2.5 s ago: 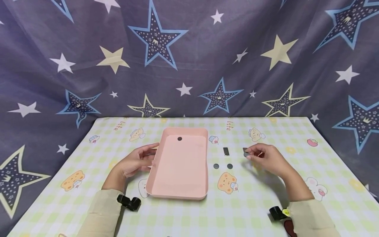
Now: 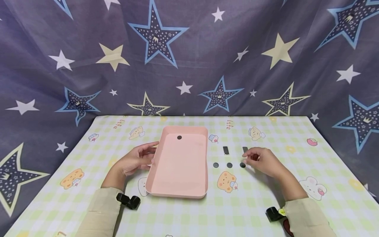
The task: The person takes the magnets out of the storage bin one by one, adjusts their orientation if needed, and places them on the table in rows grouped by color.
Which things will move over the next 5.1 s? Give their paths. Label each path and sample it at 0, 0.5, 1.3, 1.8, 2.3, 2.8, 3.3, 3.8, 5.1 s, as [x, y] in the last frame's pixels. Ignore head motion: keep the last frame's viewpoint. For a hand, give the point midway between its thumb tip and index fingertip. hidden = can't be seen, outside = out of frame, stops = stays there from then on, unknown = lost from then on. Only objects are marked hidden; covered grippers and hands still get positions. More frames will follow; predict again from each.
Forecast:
right hand: [239, 159] [237, 157] [229, 154] [223, 149] [217, 145] [208, 141] [197, 138] [188, 137] [177, 137]

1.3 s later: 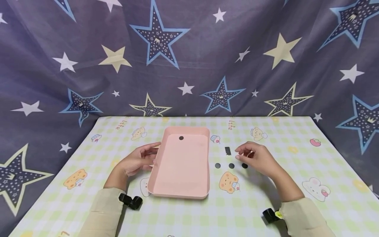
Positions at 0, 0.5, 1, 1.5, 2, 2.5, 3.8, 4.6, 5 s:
right hand: [231, 154] [225, 150] [219, 146] [210, 141] [199, 138] [189, 137] [179, 138] stops

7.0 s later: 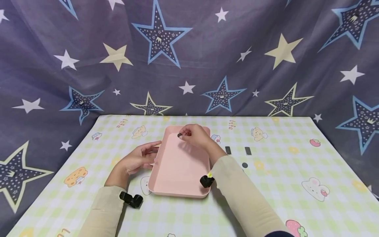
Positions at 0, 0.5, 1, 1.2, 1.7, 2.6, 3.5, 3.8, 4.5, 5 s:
round black magnet: [179, 135] [181, 134] [186, 134] [189, 136] [196, 139] [209, 148] [223, 149] [228, 149] [239, 148] [248, 148]
right hand: [176, 136] [177, 135] [182, 135] [185, 136] [191, 140] [204, 148] [218, 150] [223, 150] [235, 148] [242, 148]

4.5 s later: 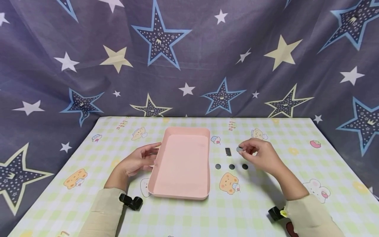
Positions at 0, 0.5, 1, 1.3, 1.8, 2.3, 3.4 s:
round black magnet: [239, 149] [248, 149] [255, 152] [256, 157] [257, 165] stops
right hand: [235, 150] [242, 150] [250, 153] [251, 157] [252, 165] [252, 166] [256, 154]

